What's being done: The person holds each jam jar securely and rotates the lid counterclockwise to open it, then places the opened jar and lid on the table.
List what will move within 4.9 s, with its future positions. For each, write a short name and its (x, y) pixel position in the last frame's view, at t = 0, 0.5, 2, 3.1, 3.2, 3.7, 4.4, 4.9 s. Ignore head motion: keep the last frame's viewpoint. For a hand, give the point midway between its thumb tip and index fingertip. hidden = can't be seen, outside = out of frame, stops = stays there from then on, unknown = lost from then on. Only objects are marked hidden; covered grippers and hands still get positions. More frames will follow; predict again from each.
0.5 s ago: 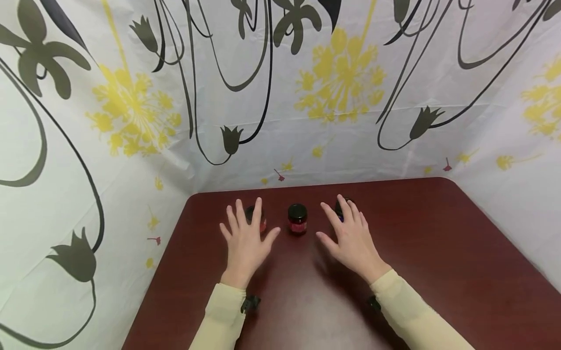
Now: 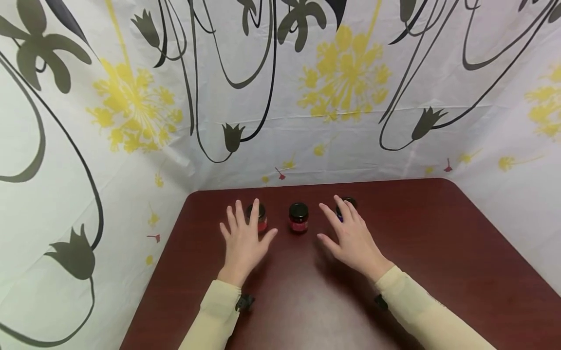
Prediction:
right hand: (326, 221) (326, 226) (320, 229) (315, 227) (314, 227) unknown

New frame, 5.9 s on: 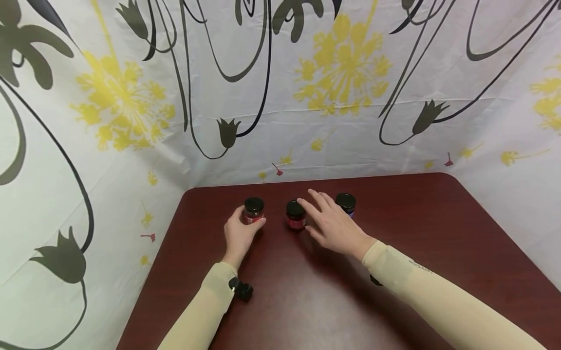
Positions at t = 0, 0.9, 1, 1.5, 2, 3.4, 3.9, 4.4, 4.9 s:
small jam jar with red label: (253, 212) (257, 212) (259, 213) (261, 214) (265, 216) (279, 224) (281, 225) (283, 225) (285, 227)
black jar lid: (253, 204) (259, 205) (260, 205) (264, 206) (268, 209) (284, 215) (286, 217) (289, 217) (292, 219)
left hand: (261, 212) (264, 213) (266, 213) (269, 214) (273, 217) (288, 225) (289, 227) (292, 227) (294, 228)

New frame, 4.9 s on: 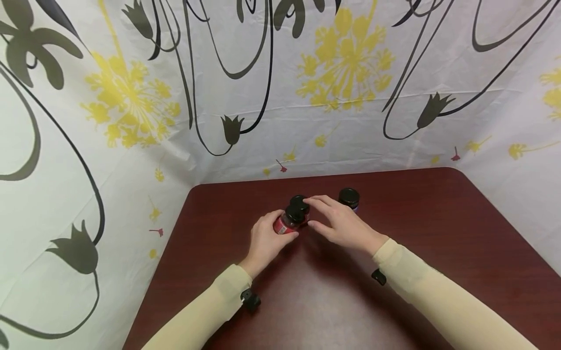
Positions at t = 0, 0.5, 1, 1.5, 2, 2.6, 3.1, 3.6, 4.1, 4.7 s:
black jar lid: (295, 214) (298, 216) (301, 218) (303, 219) (304, 220) (305, 222) (304, 222) (303, 221) (304, 217) (304, 217)
left hand: (297, 223) (300, 223) (302, 226) (304, 227) (304, 228) (307, 230) (306, 229) stops
right hand: (312, 213) (311, 217) (311, 219) (311, 222) (312, 222) (312, 225) (311, 225) (311, 226) (312, 220) (310, 220)

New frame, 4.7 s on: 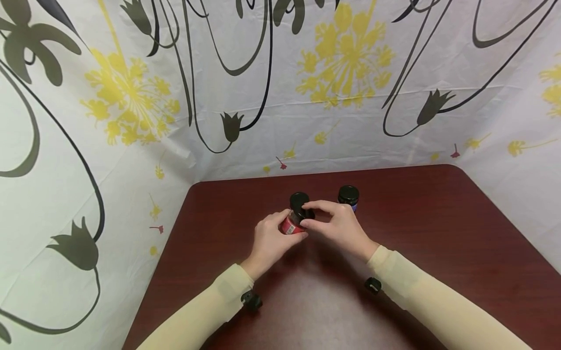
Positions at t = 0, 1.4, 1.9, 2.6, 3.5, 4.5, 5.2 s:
black jar lid: (304, 214) (307, 216) (306, 215) (306, 216) (310, 210) (316, 212) (316, 213)
left hand: (306, 223) (307, 225) (305, 224) (307, 225) (313, 219) (318, 224) (316, 224)

